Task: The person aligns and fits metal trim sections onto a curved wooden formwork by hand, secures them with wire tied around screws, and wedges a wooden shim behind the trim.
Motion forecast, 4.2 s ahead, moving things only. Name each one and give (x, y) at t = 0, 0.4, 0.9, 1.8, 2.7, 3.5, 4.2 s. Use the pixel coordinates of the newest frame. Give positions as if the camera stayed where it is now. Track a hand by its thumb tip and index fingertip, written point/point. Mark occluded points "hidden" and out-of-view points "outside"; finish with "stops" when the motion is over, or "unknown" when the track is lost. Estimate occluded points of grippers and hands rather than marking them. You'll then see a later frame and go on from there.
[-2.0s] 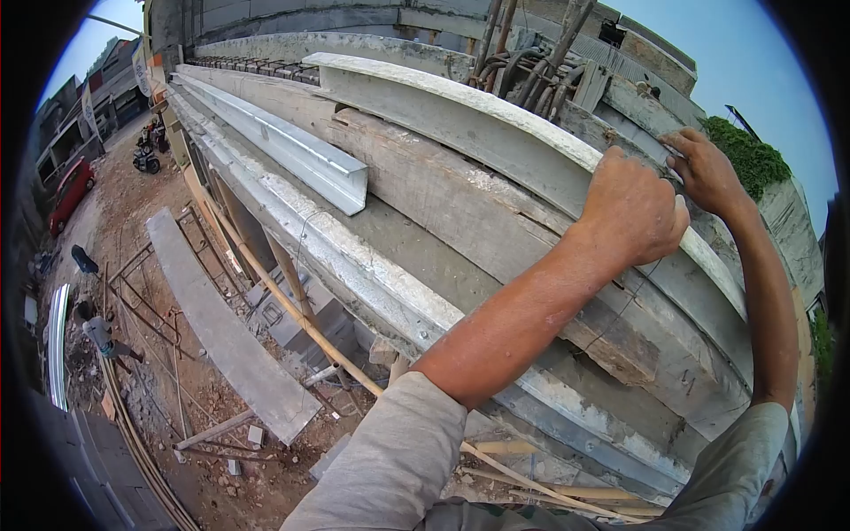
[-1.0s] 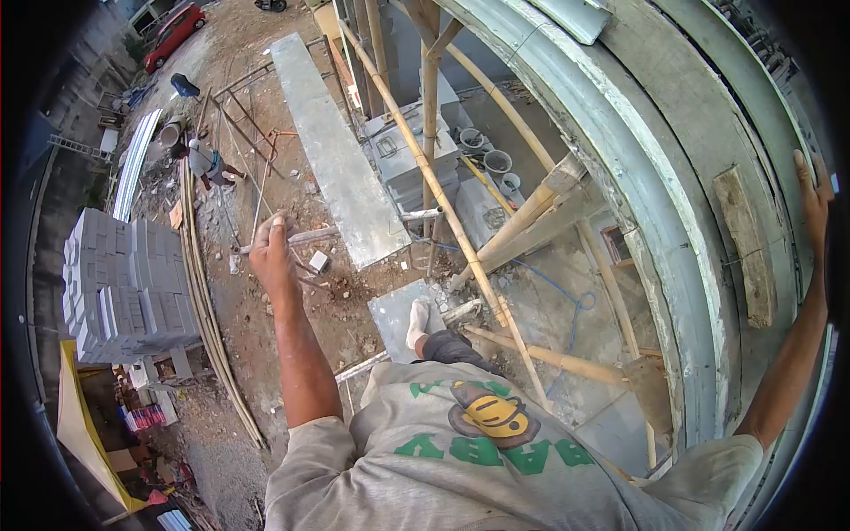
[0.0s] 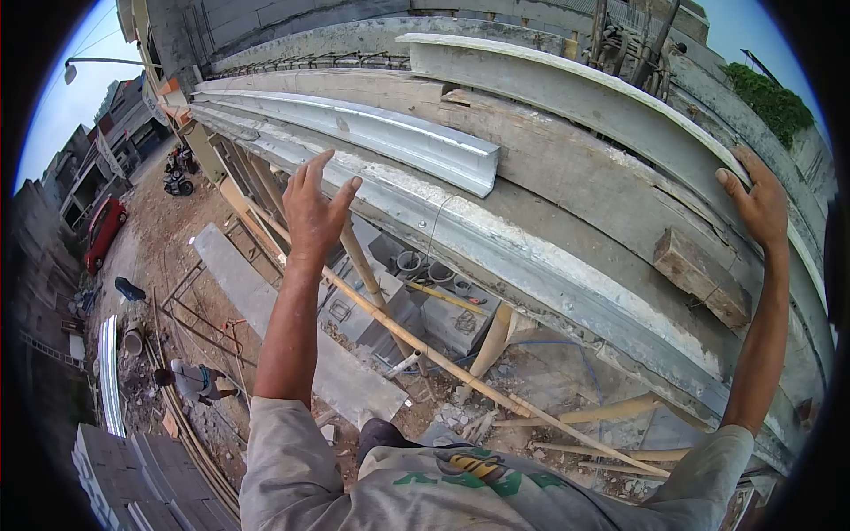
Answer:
shiny silver metal channel: (348, 122) (313, 112) (313, 111) (267, 108) (268, 111) (251, 103) (276, 12)
left hand: (355, 181)/(331, 153) (388, 129)/(387, 104) (388, 129)/(391, 109) (373, 130)/(374, 116) (274, 109)/(274, 101) (244, 102)/(238, 95) (253, 22)/(243, 29)
right hand: (723, 174)/(736, 151) (721, 169)/(739, 156) (488, 152)/(525, 138) (449, 149)/(456, 126) (396, 141)/(394, 128) (636, 301)/(655, 266) (633, 291)/(676, 274)

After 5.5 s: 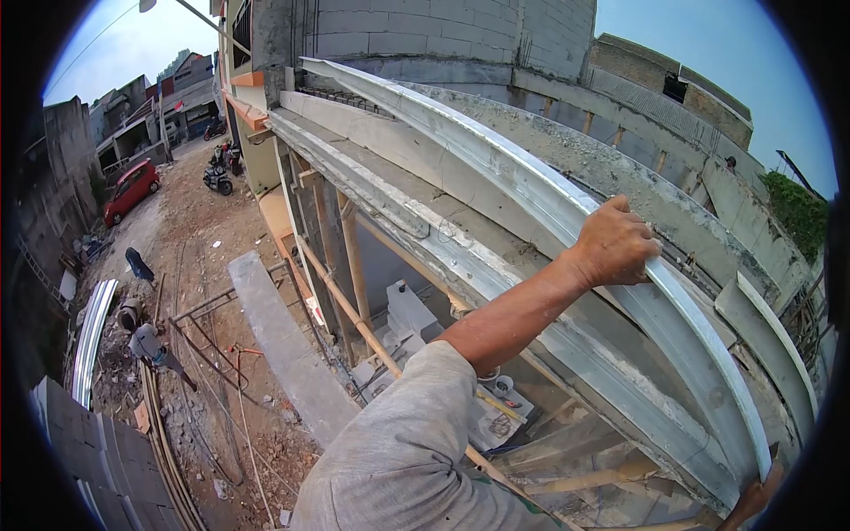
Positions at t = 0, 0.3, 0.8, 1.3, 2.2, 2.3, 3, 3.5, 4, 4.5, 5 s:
shiny silver metal channel: (531, 189) (516, 183) (484, 173) (457, 149) (582, 195) (596, 197) (630, 142) (621, 162) (614, 184) (614, 187) (619, 192)
white cement-stained metal channel: (777, 352) (777, 352) (777, 352) (777, 352) (777, 352) (777, 352) (777, 352) (803, 377) stops
left hand: (642, 266)/(640, 261) (624, 253)/(623, 247) (577, 209)/(575, 198) (525, 172)/(526, 161) (679, 273)/(689, 224) (682, 268)/(683, 235) (712, 184)/(700, 166) (692, 193)/(691, 185) (687, 224)/(684, 209) (688, 229)/(679, 214) (692, 263)/(701, 242)

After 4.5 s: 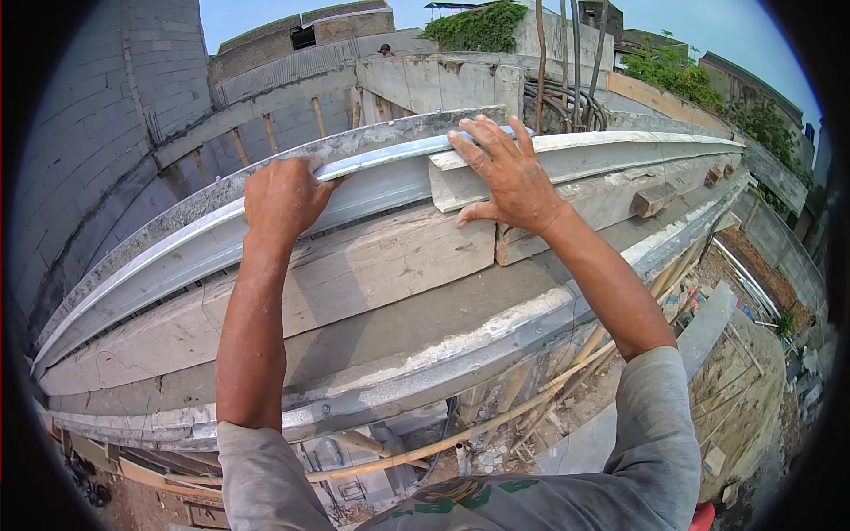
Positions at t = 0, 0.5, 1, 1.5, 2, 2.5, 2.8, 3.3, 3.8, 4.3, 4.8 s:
shiny silver metal channel: (226, 239) (234, 238) (241, 237) (246, 228) (253, 228) (255, 235) (257, 237) (257, 236) (261, 243) (264, 248) (265, 251)
white cement-stained metal channel: (616, 150) (609, 151) (605, 150) (606, 147) (616, 147) (602, 168) (601, 178) (594, 179) (592, 191) (607, 198) (621, 200)
left hand: (334, 181)/(313, 177) (362, 216)/(350, 188) (413, 212)/(397, 204) (444, 239)/(402, 203) (440, 230)/(406, 202) (443, 217)/(407, 202) (440, 226)/(403, 206) (426, 206)/(402, 207) (429, 206)/(404, 200) (417, 209)/(403, 202) (424, 212)/(408, 208)
right hand: (458, 224)/(449, 138) (454, 211)/(438, 137) (452, 204)/(440, 141) (447, 209)/(444, 145) (452, 217)/(443, 151) (447, 205)/(452, 147) (453, 210)/(454, 152) (451, 214)/(450, 144) (449, 202)/(448, 146) (442, 198)/(451, 145) (447, 195)/(464, 143)

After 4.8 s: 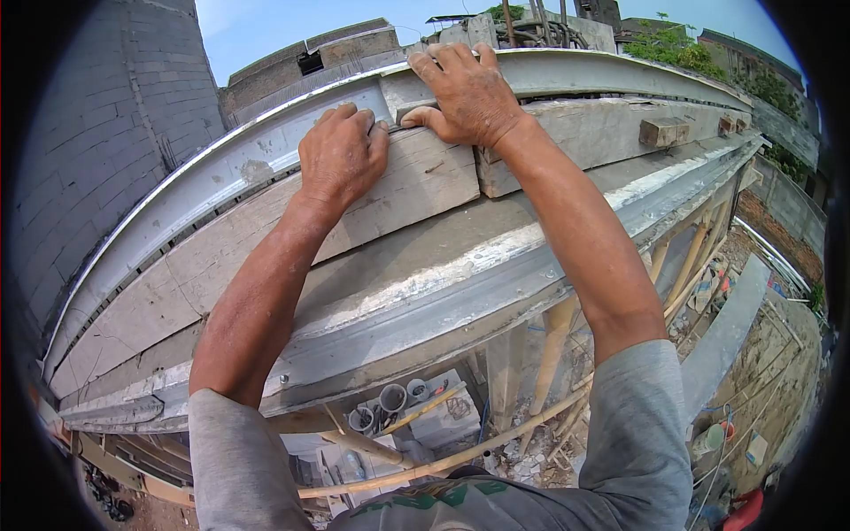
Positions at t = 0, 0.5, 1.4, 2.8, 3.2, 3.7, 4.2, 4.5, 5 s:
shiny silver metal channel: (212, 179) (214, 185) (217, 186) (220, 180) (222, 184) (226, 180) (204, 165) (158, 178) (105, 252)
left hand: (379, 127)/(365, 131) (375, 131)/(364, 140) (377, 131)/(365, 137) (400, 124)/(366, 142) (401, 123)/(368, 141) (403, 122)/(369, 139) (403, 128)/(358, 134) (304, 108)/(277, 81) (244, 150)/(220, 164)
right hand: (407, 112)/(413, 54) (406, 112)/(395, 65) (407, 111)/(388, 63) (473, 108)/(459, 47) (469, 101)/(454, 50) (473, 103)/(466, 47) (476, 107)/(466, 47) (489, 101)/(465, 41) (510, 94)/(473, 47)

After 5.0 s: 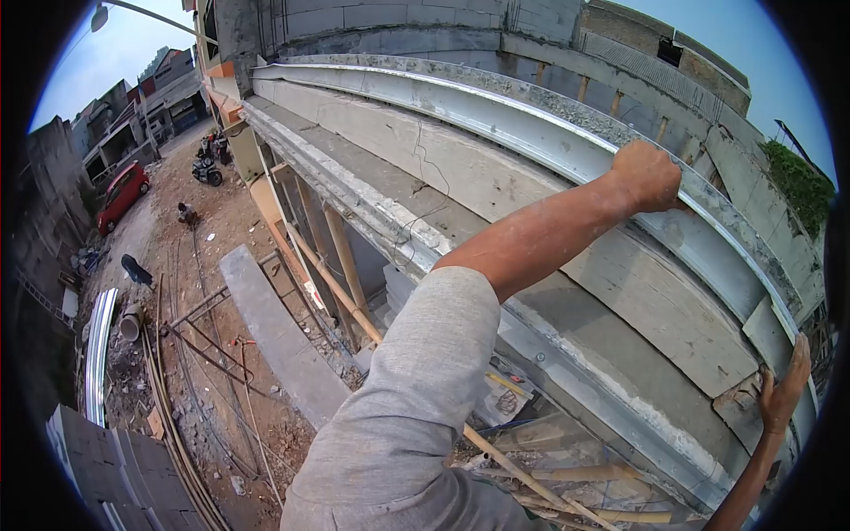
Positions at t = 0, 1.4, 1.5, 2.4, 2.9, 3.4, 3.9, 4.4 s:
shiny silver metal channel: (511, 126) (663, 198) (631, 178) (612, 175) (604, 167) (489, 118) (418, 91) (545, 144)
left hand: (682, 216)/(655, 188) (740, 277)/(735, 222) (721, 246)/(709, 192) (538, 120)/(532, 106) (487, 101)/(481, 89) (498, 109)/(477, 96) (489, 108)/(466, 94) (450, 101)/(439, 90)
right hand: (779, 375)/(800, 338) (764, 372)/(801, 340) (764, 371)/(801, 341) (682, 227)/(707, 219) (696, 218)/(706, 217) (730, 244)/(739, 226) (739, 245)/(743, 226) (682, 210)/(684, 205)

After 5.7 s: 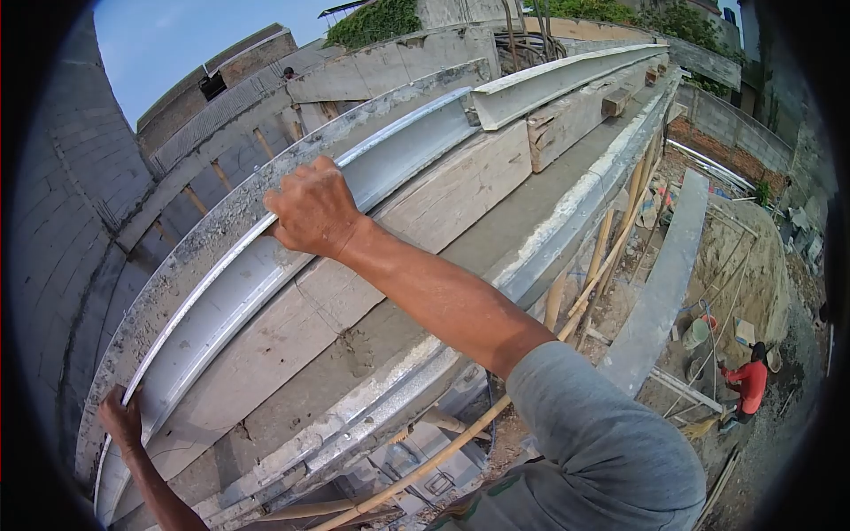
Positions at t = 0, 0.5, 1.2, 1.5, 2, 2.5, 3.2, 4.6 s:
shiny silver metal channel: (239, 285) (235, 284) (251, 274) (247, 271) (307, 231) (298, 235) (273, 257) (302, 236)
left hand: (134, 387)/(122, 397) (132, 391)/(119, 383) (208, 287)/(193, 288) (211, 279)/(194, 288) (305, 206)/(277, 209) (301, 206)/(272, 217) (363, 168)/(347, 164) (448, 115)/(414, 135)
right hand: (282, 216)/(285, 211) (284, 214)/(286, 212) (281, 217)/(289, 202) (363, 154)/(376, 139) (384, 146)/(378, 139) (379, 148)/(376, 143) (386, 162)/(381, 139) (496, 131)/(490, 93)

